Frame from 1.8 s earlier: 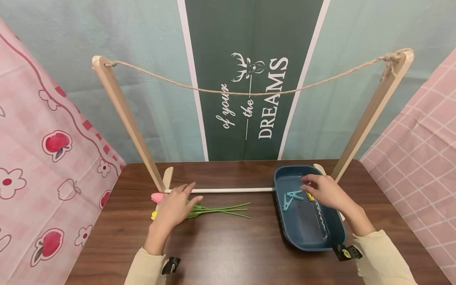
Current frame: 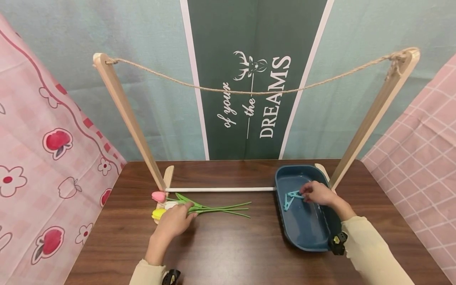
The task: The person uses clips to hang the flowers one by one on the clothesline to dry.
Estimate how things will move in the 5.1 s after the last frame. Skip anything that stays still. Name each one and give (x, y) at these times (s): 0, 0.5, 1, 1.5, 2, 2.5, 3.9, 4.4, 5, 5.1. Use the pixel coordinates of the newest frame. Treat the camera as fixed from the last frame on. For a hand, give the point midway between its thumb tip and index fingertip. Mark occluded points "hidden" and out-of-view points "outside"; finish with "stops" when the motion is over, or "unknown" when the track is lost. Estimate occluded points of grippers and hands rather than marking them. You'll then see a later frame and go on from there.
light blue clothespin: (295, 195) (295, 195) (295, 195) (296, 197) (298, 196) (296, 191) (263, 191) (253, 195) (247, 199) (246, 200)
left hand: (199, 213) (198, 213) (198, 212) (199, 211) (200, 211) (201, 208) (225, 206) (234, 207) (244, 209) (244, 210)
right hand: (310, 198) (311, 197) (312, 197) (314, 195) (316, 193) (314, 187) (282, 186) (270, 192) (264, 195) (263, 196)

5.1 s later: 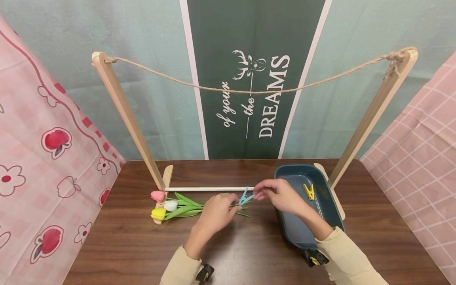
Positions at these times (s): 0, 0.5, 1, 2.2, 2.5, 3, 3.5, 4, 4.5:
left hand: (244, 208) (242, 209) (240, 205) (238, 200) (238, 200) (239, 200) (240, 200) stops

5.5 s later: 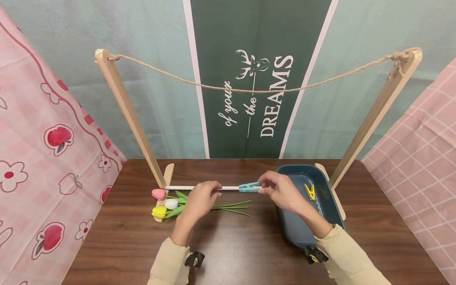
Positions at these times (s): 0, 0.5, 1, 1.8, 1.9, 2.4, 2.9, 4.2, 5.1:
yellow tulip with green stem: (181, 211) (181, 211) (181, 211) (199, 205) (199, 205) (198, 205) (199, 204) stops
left hand: (225, 193) (217, 203) (212, 209) (211, 211) (211, 211) (210, 210) stops

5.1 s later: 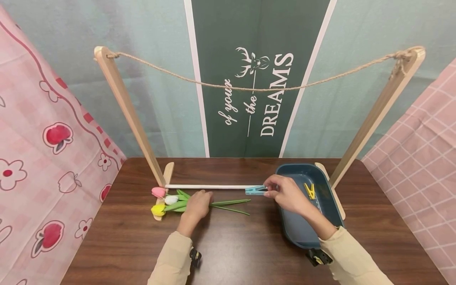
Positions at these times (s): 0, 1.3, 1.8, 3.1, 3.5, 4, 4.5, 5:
yellow tulip with green stem: (199, 205) (201, 197) (202, 193) (203, 178) (204, 170) (208, 158) (211, 144) (212, 137)
left hand: (209, 206) (210, 196) (209, 192) (207, 179) (207, 171) (211, 158) (213, 145) (215, 140)

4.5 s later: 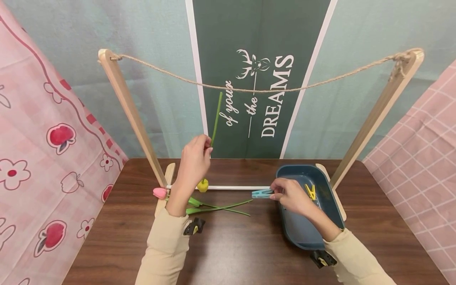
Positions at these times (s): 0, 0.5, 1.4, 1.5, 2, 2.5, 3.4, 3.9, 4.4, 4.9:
light blue clothespin: (261, 193) (262, 194) (262, 193) (262, 193) (261, 193) (261, 188) (256, 171) (254, 168) (254, 161) (253, 156)
yellow tulip with green stem: (212, 145) (213, 138) (211, 138) (211, 138) (211, 131) (211, 130) stops
left hand: (214, 146) (216, 141) (213, 141) (213, 139) (213, 135) stops
right hand: (276, 196) (277, 196) (278, 196) (277, 196) (276, 195) (276, 189) (272, 171) (271, 168) (271, 161) (269, 155)

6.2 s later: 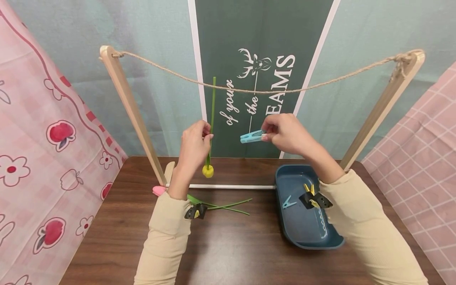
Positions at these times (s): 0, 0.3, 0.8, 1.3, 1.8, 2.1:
light blue clothespin: (252, 137) (251, 132) (248, 124) (246, 116) (242, 106) hidden
right hand: (269, 135) (269, 130) (266, 122) (263, 113) (261, 102) unknown

